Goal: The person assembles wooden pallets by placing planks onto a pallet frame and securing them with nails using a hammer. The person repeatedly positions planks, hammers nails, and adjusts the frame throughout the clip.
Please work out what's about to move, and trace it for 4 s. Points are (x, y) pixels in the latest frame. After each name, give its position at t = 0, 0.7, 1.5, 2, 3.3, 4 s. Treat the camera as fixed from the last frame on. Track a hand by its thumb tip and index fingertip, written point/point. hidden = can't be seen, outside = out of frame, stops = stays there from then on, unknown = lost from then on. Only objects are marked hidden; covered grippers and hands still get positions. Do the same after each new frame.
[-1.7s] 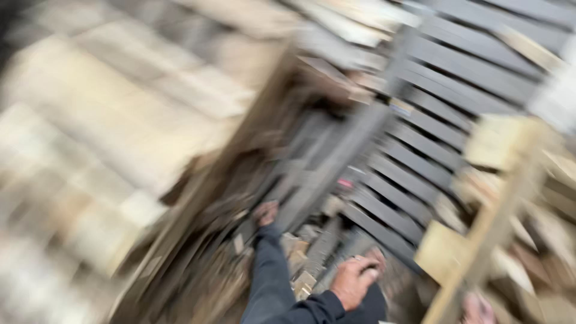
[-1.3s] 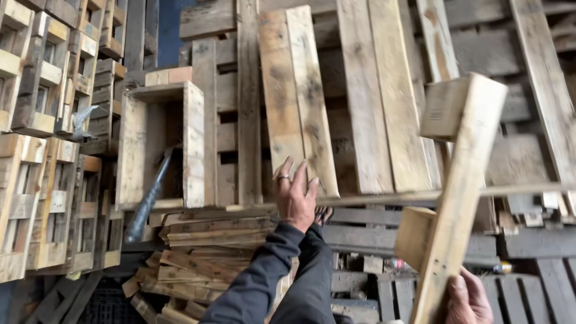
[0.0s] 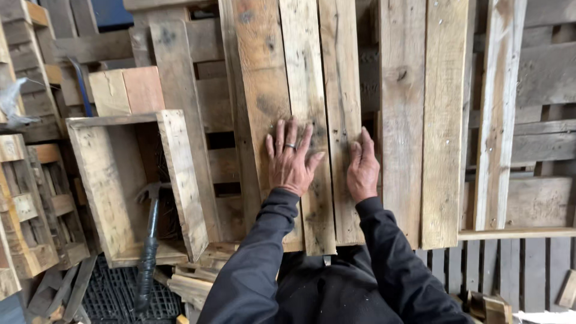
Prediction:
pair of wide pallet runners: (421, 108) (421, 108) (414, 181) outside outside hidden
left hand: (322, 152)/(309, 123) (327, 153)/(314, 122) (368, 184)/(353, 188) outside/(380, 303) (433, 308)/(437, 290) (327, 159)/(304, 140)
right hand: (358, 143)/(366, 127) (418, 169)/(436, 154) (426, 250)/(420, 243) outside (426, 297)/(417, 284) (376, 196)/(374, 181)

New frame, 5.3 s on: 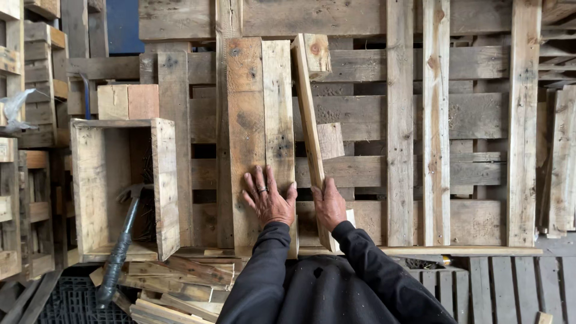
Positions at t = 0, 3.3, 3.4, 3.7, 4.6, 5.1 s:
pale dark-stained pallet runner with blocks: (279, 144) (252, 155) (251, 155) (254, 154) (307, 140) (380, 131)
tan pallet runner with blocks: (311, 140) (492, 156) (491, 159) (491, 146) (507, 122) (509, 126)
left hand: (294, 184)/(267, 165) (274, 194)/(247, 179) (272, 195)/(248, 179) (275, 188)/(250, 172) (311, 164)/(297, 156) (374, 169)/(352, 156)
right hand: (315, 187)/(323, 184) (468, 204)/(508, 188) (468, 204)/(506, 187) (464, 208)/(503, 193) (488, 182)/(516, 170) (490, 178)/(523, 169)

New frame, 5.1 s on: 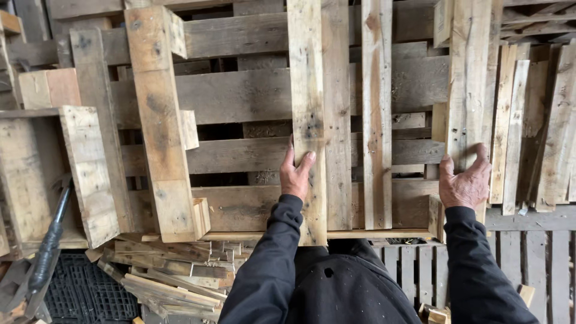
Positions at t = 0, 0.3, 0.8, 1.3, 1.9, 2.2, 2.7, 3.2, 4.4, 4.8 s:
orange-brown pallet runner with blocks: (162, 126) (162, 126) (162, 126) (162, 126) (162, 126) (182, 110) (143, 78) (167, 114) (153, 119) (157, 143)
pale dark-stained pallet runner with blocks: (309, 112) (306, 120) (307, 125) (300, 111) stops
tan pallet runner with blocks: (468, 99) (467, 122) (465, 122) (459, 135) stops
left hand: (313, 152)/(298, 138) (306, 159)/(293, 148) (303, 158)/(289, 148) (310, 156)/(291, 140) (216, 226)/(179, 217) (222, 225)/(200, 220) (72, 185)/(65, 179) (209, 232)/(198, 240) (200, 234)/(208, 230) (243, 252)/(246, 238)
right hand: (446, 157)/(482, 146) (444, 163)/(479, 152) (443, 164)/(479, 151) (451, 157)/(482, 144) (176, 143)/(149, 123) (207, 117)/(178, 97) (211, 100)/(232, 94) (194, 131)/(212, 124) (182, 86)/(199, 91) (232, 174)/(235, 171)

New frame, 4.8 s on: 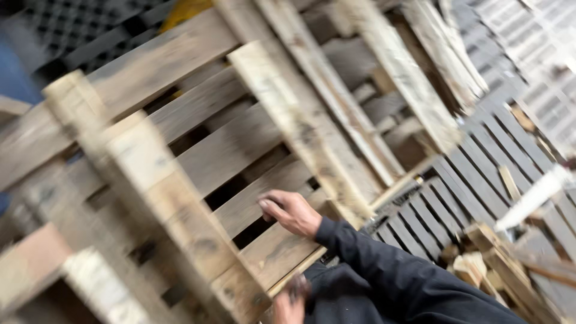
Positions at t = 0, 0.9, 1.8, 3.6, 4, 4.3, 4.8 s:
orange-yellow plank: hidden (408, 82) (408, 82) (429, 97) (410, 121) (437, 120) (324, 123)
pale whitish plank: hidden (389, 91) (389, 91) (408, 105) (390, 131) (421, 130) (298, 159)
left hand: (305, 274)/(297, 264) (334, 195)/(320, 179) (433, 208)/(421, 209) (418, 125)/(408, 129) (411, 146)/(406, 156) (435, 165)/(435, 170) (436, 129)/(427, 127)
right hand: (265, 202)/(262, 201) (438, 211)/(432, 215) (491, 178)/(490, 179) (435, 122)/(430, 130) (432, 138)/(429, 142) (442, 126)/(425, 136) (449, 122)/(425, 89)

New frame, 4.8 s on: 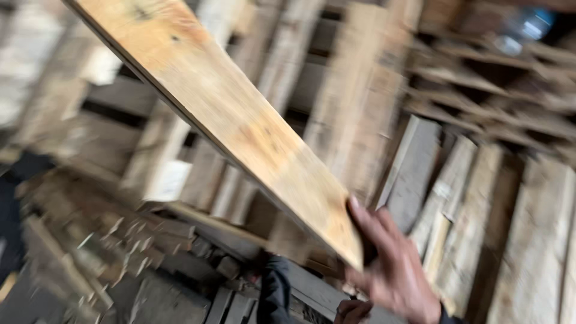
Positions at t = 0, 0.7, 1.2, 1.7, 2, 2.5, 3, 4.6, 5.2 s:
orange-yellow plank: (225, 112) (178, 88) (231, 15) outside stops
pale whitish plank: (209, 137) (223, 131) (232, 128) (219, 120) (227, 117) (211, 148) (201, 146) (179, 202) (211, 190)
left hand: (380, 298)/(379, 286) (179, 94)/(149, 76) (184, 109)/(154, 102) (186, 109)/(151, 98) (182, 103)/(157, 94) (132, 120)/(121, 99) (87, 133)/(69, 116) (151, 217)/(163, 181) (174, 199)/(175, 155)
right hand: (342, 273)/(360, 206) (232, 133)/(225, 98) (263, 52)/(263, 26) (218, 145)/(211, 112) (236, 142)/(220, 103) (243, 146)/(251, 132) (302, 145)/(302, 132) (331, 277)/(331, 276) (323, 204)/(330, 205)

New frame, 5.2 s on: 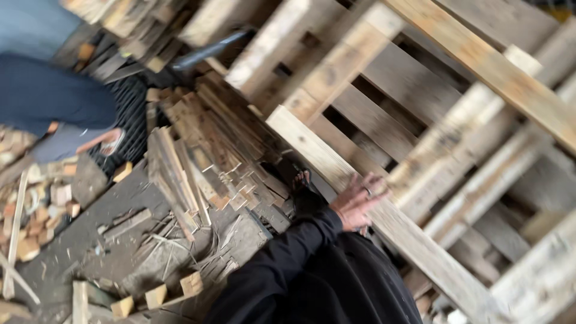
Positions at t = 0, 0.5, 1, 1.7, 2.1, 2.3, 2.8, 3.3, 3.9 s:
pale whitish plank: (383, 216) (370, 199) (323, 160) stops
handful of nails: hidden hidden (255, 56) (255, 56) (254, 66) (242, 49) (245, 54) (240, 49) (237, 54)
left hand: (368, 222)/(388, 190) (356, 214)/(377, 186) (220, 70)/(204, 44) (209, 46)/(189, 29) (226, 53)/(229, 54) (228, 40)/(234, 47) (230, 54)/(241, 44) (228, 47)/(235, 36) (229, 42)/(242, 48)

